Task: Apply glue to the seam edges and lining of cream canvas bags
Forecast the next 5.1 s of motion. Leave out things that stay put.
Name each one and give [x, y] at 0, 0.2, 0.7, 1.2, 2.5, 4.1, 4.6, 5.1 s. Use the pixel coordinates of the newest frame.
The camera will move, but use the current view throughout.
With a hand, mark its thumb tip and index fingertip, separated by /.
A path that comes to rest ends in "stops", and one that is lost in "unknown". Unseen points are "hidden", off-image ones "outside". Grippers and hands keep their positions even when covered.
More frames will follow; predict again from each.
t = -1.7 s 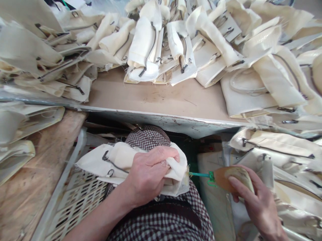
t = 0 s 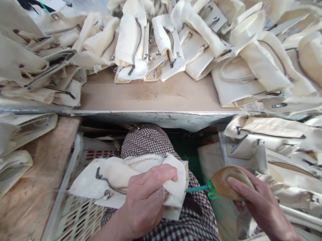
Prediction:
cream canvas zipper bag: [130, 182] [131, 183] [132, 184] [133, 182] [131, 179] [129, 178] [137, 175] [168, 189]
amber glue bottle with green nozzle: [229, 183] [229, 187] [231, 193] [234, 193] [227, 176] [246, 177] [268, 194] [316, 231]
left hand: [167, 185]/[177, 181] [169, 185]/[177, 183] [168, 185]/[178, 183] [169, 184]/[179, 181] [169, 181]/[179, 181] [164, 165]/[174, 170] [161, 150]/[156, 160] [84, 133]/[82, 124]
right hand: [228, 175]/[225, 173] [229, 179]/[225, 175] [232, 184]/[225, 179] [233, 184]/[225, 177] [226, 168]/[224, 167] [257, 173]/[243, 171] unknown

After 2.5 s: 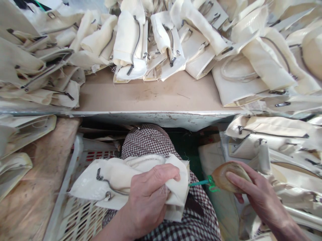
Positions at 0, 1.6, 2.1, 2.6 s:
cream canvas zipper bag: [131, 183] [128, 182] [137, 178] [169, 194]
amber glue bottle with green nozzle: [229, 177] [248, 178] [272, 197] outside
left hand: [170, 184]/[181, 184] [165, 168]/[175, 173] [161, 152]/[157, 162] [80, 138]/[77, 130]
right hand: [228, 170]/[226, 168] [260, 174]/[245, 172] unknown

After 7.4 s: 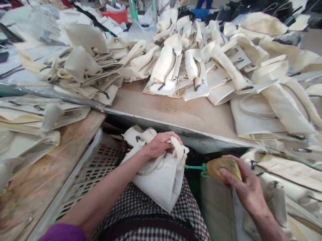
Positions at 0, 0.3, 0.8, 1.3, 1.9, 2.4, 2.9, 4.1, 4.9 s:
cream canvas zipper bag: [158, 169] [158, 169] [157, 168] [158, 168] [158, 169] [158, 168] [158, 168] [150, 171] [154, 166]
amber glue bottle with green nozzle: [222, 169] [222, 177] [220, 181] [221, 186] [221, 177] [220, 170] [220, 185] [223, 193] [221, 188]
left hand: [174, 147]/[180, 147] [174, 147]/[181, 147] [175, 148]/[181, 146] [175, 148]/[181, 147] [175, 148]/[181, 148] [176, 148]/[181, 148] [175, 149]/[181, 149] [171, 152]/[176, 153] [171, 150]/[178, 151]
right hand: [221, 167]/[224, 159] [221, 175]/[222, 164] [219, 181]/[220, 169] [219, 184]/[220, 173] [220, 176]/[223, 168] [217, 168]/[223, 161] [218, 183]/[219, 173] [222, 189]/[221, 180] [219, 186]/[222, 177]

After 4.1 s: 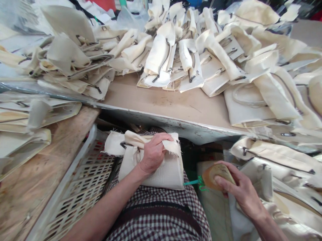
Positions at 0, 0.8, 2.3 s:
cream canvas zipper bag: [148, 162] [152, 157] [151, 155]
amber glue bottle with green nozzle: [217, 177] [216, 173] [234, 176]
left hand: [168, 143]/[173, 143] [168, 141]/[175, 142] [173, 136]/[167, 136]
right hand: [217, 173]/[216, 166] [214, 171]/[216, 163] [238, 172]/[233, 169]

